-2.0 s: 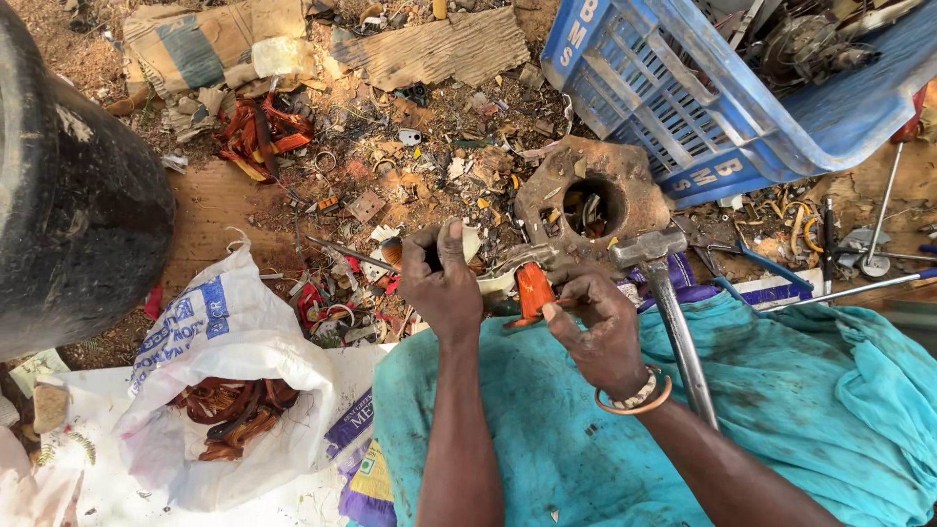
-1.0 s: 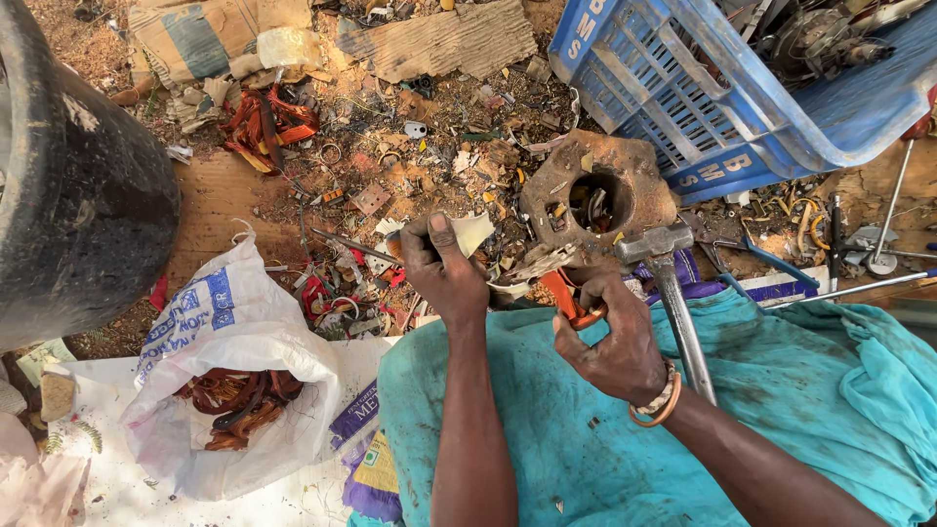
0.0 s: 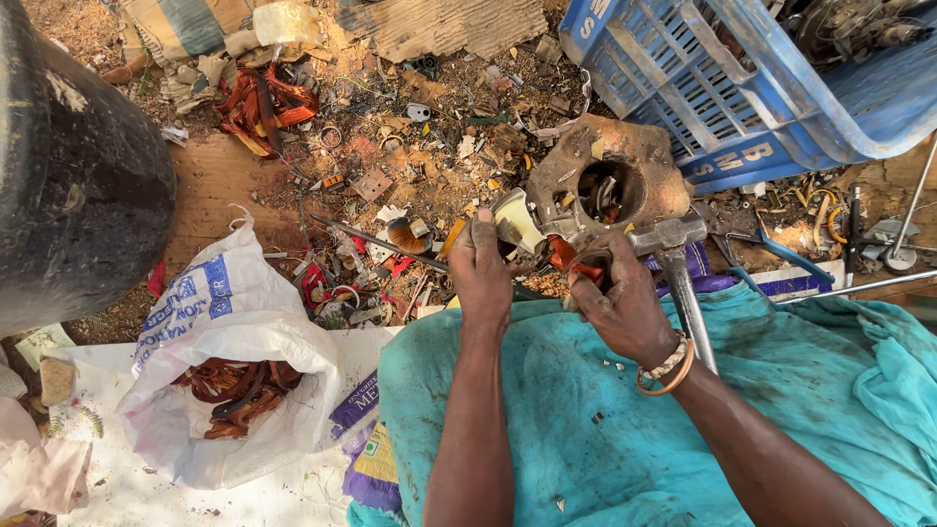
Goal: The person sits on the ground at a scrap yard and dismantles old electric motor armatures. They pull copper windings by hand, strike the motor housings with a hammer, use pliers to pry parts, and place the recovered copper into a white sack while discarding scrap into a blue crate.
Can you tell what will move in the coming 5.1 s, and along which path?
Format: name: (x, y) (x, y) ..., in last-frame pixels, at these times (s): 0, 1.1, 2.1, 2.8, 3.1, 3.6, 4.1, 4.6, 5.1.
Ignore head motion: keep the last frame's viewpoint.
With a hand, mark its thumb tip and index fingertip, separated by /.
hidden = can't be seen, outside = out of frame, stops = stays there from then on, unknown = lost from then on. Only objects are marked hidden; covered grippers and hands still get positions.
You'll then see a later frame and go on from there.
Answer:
copper winding coil: (574, 263) (588, 292) (593, 251) (634, 299) (614, 308) (611, 299) (590, 230) (532, 236) (536, 238)
cream metal motor housing: (517, 224) (517, 242) (583, 208) (566, 239) (544, 239) (541, 256) (551, 180) (577, 179) (594, 181)
steel hammer: (684, 293) (684, 293) (684, 293) (684, 293) (684, 293) (684, 293) (684, 293) (681, 311) (637, 278)
left hand: (480, 213)/(507, 218) (477, 216)/(503, 219) (556, 246)/(557, 243) (591, 270)/(587, 282) (538, 247)/(563, 250) (520, 241)/(538, 242) (575, 257)/(554, 223) (514, 233)/(523, 229) (517, 233)/(522, 233)
right hand: (575, 278)/(582, 261) (594, 281)/(574, 273) (614, 247)/(600, 230) (633, 289)/(624, 273) (607, 314)/(607, 289) (602, 319)/(608, 288) (566, 307)/(566, 270) (667, 306)/(655, 313) (629, 311)/(653, 265)

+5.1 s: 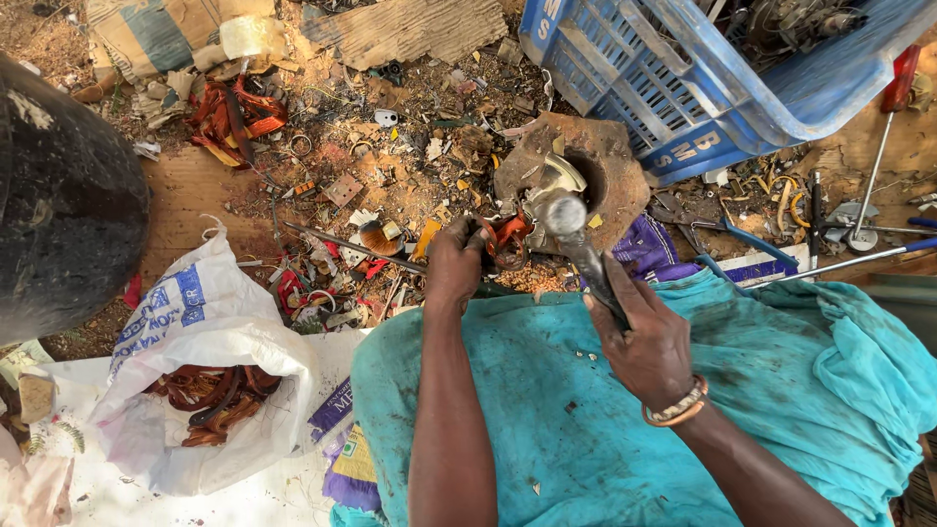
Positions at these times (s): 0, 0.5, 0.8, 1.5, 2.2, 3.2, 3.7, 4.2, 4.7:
copper winding coil: (505, 234) (510, 242) (507, 242) (498, 227) (539, 244) (511, 261) (504, 269) (484, 245) (569, 272)
cream metal motor housing: (558, 176) (571, 182) (544, 207) (534, 182) (630, 206) (607, 295) (583, 288) (893, 247) hidden
steel hammer: (589, 263) (579, 262) (611, 246) (622, 255) (651, 283) stops
left hand: (486, 229)/(492, 229) (492, 235)/(491, 232) (487, 239)/(490, 232) (474, 236)/(488, 224) (502, 237)/(514, 217) (503, 231)/(520, 235) (492, 241)/(503, 239) (456, 216)/(482, 209) (554, 279)/(556, 222)
right hand: (591, 299)/(611, 252) (583, 290)/(602, 242) (607, 291)/(634, 245) (616, 303)/(648, 251) (604, 222)/(628, 178) (603, 271)/(597, 242) (576, 275)/(572, 261) (891, 220)/(854, 202) (609, 263)/(589, 240)

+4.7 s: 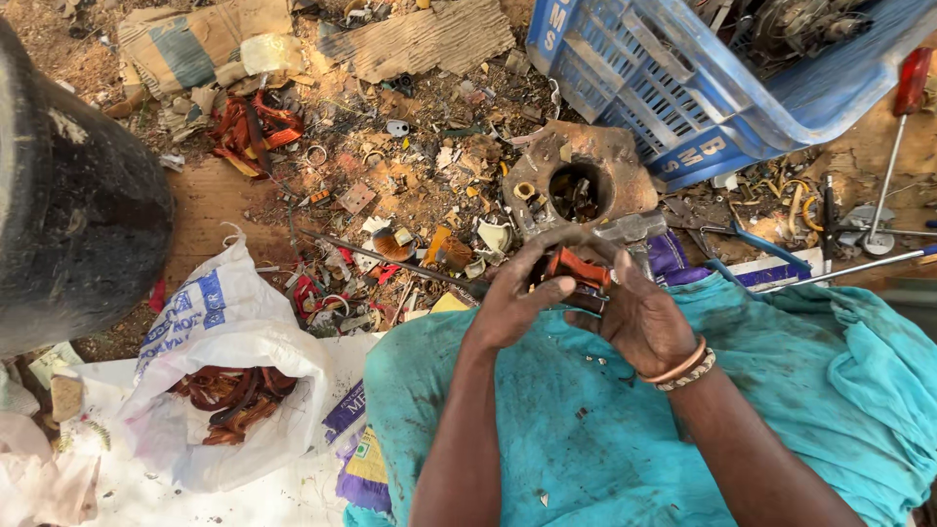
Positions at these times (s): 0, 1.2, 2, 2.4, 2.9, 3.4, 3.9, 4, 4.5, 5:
copper winding coil: (577, 277) (319, 115) (292, 125) stops
brown laminated stator piece: (392, 244) hidden (428, 207) (597, 287) (699, 316) (698, 314) (695, 300) (694, 298) (700, 301) (702, 303)
left hand: (562, 283)/(564, 226) (300, 183)/(327, 191) (397, 184)/(413, 192) (538, 237)/(529, 227) (560, 250)/(564, 216) (528, 235)/(544, 219) unknown
right hand: (617, 267)/(597, 245) (650, 354)/(628, 343) (634, 361)/(615, 349) (620, 287)/(598, 267) (731, 310)/(683, 291) (737, 312)/(685, 290) (735, 297)/(682, 279) (736, 296)/(682, 277) (743, 298)/(687, 276) (746, 299)/(690, 277)

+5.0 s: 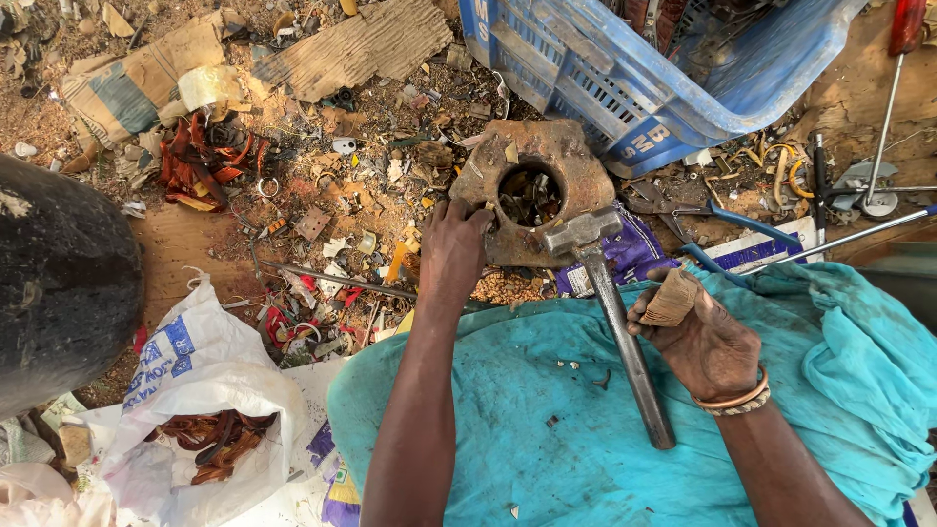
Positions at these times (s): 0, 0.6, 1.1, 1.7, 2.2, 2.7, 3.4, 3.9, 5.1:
brown laminated stator piece: (671, 299) (670, 297) (671, 288) (678, 296) (673, 288) (651, 260) (617, 179) (611, 170) (624, 191)
blue plastic crate: (656, 64) (656, 64) (656, 64) (656, 64) (656, 64) (656, 64) (656, 64) (672, 19) (648, 10)
left hand: (472, 233)/(486, 215) (476, 223)/(483, 207) outside (532, 197)/(528, 198) (488, 237)/(475, 213) (252, 423)/(214, 427) (601, 254)/(578, 201) (664, 78)/outside (456, 183)/(428, 153)
right hand: (711, 296)/(656, 272) (710, 295)/(655, 272) (714, 278)/(661, 271) (728, 298)/(658, 273) (719, 285)/(663, 258) (676, 268)/(660, 245) (616, 200)/(625, 177) (614, 192)/(622, 168) (622, 207)/(620, 181)

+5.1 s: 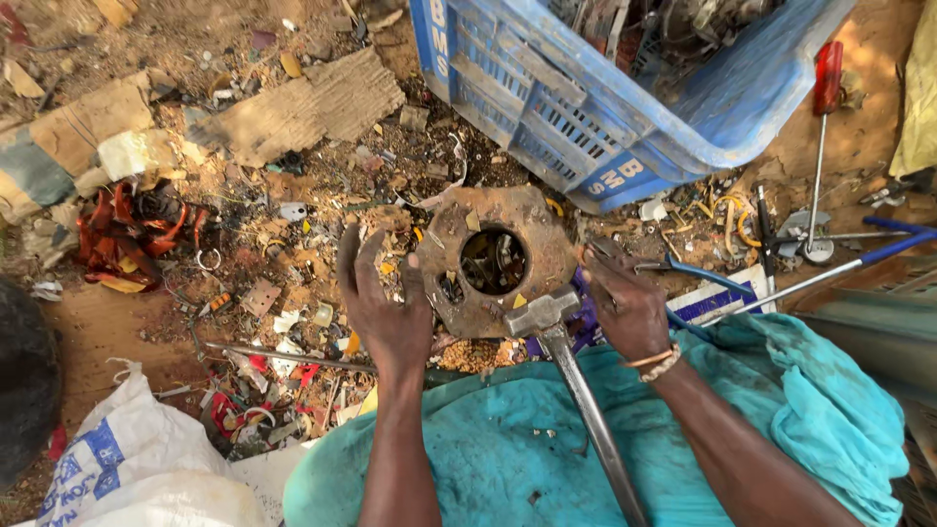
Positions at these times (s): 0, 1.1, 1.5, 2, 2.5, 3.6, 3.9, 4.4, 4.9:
brown laminated stator piece: (586, 252) (564, 281) (568, 306) (544, 360) outside hidden hidden hidden hidden
stator piece with orange insulation: (356, 340) (356, 340) (379, 326) (478, 383) outside hidden hidden hidden hidden
square motor stator with copper windings: (612, 29) (612, 29) (612, 29) (612, 29) (612, 29) (612, 29) (612, 29) (601, 57) outside
left hand: (417, 258)/(385, 230) (543, 306)/(526, 258) (379, 332)/(359, 327) (467, 394)/(442, 364) (307, 340)/(320, 336) (269, 285)/(232, 272) (496, 48)/(477, 55) (591, 79)/(570, 60) outside
right hand: (584, 267)/(581, 242) (601, 292)/(585, 264) (601, 307)/(573, 266) (604, 349)/(565, 320) outside/(26, 401) (594, 320)/(588, 308) (565, 333)/(564, 324) (556, 337)/(550, 331) (566, 324)/(556, 319)

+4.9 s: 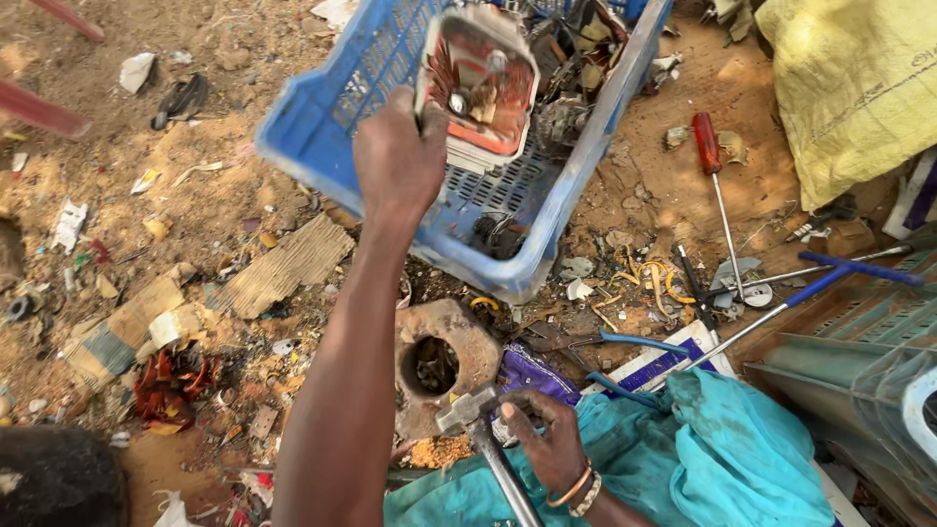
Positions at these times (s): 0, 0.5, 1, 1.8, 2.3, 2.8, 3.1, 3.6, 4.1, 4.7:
steel hammer: (501, 468) (501, 468) (501, 468) (530, 465) (485, 450) (445, 447) (413, 437) (402, 446) (423, 421) (412, 436)
square motor stator with copper windings: (476, 88) (358, 359) (405, 401) (391, 409) (390, 403) (373, 410) (369, 407) (364, 407) (373, 400) (364, 405)
left hand: (432, 110)/(418, 121) (325, 399)/(333, 405) (364, 428)/(356, 399) (363, 418)/(366, 405) (370, 425)/(366, 413) (357, 428)/(366, 396) (360, 426)/(366, 399) (365, 420)/(360, 404) (373, 419)/(371, 410) (374, 419)/(371, 411)
right hand: (506, 409)/(503, 404) (534, 386)/(529, 383) (505, 438)/(517, 397) (502, 469)/(517, 460) (473, 524)/(486, 445) outside/(436, 468) (417, 474)/(421, 419) (404, 487)/(417, 440) (423, 470)/(442, 425) (422, 464)/(439, 427)

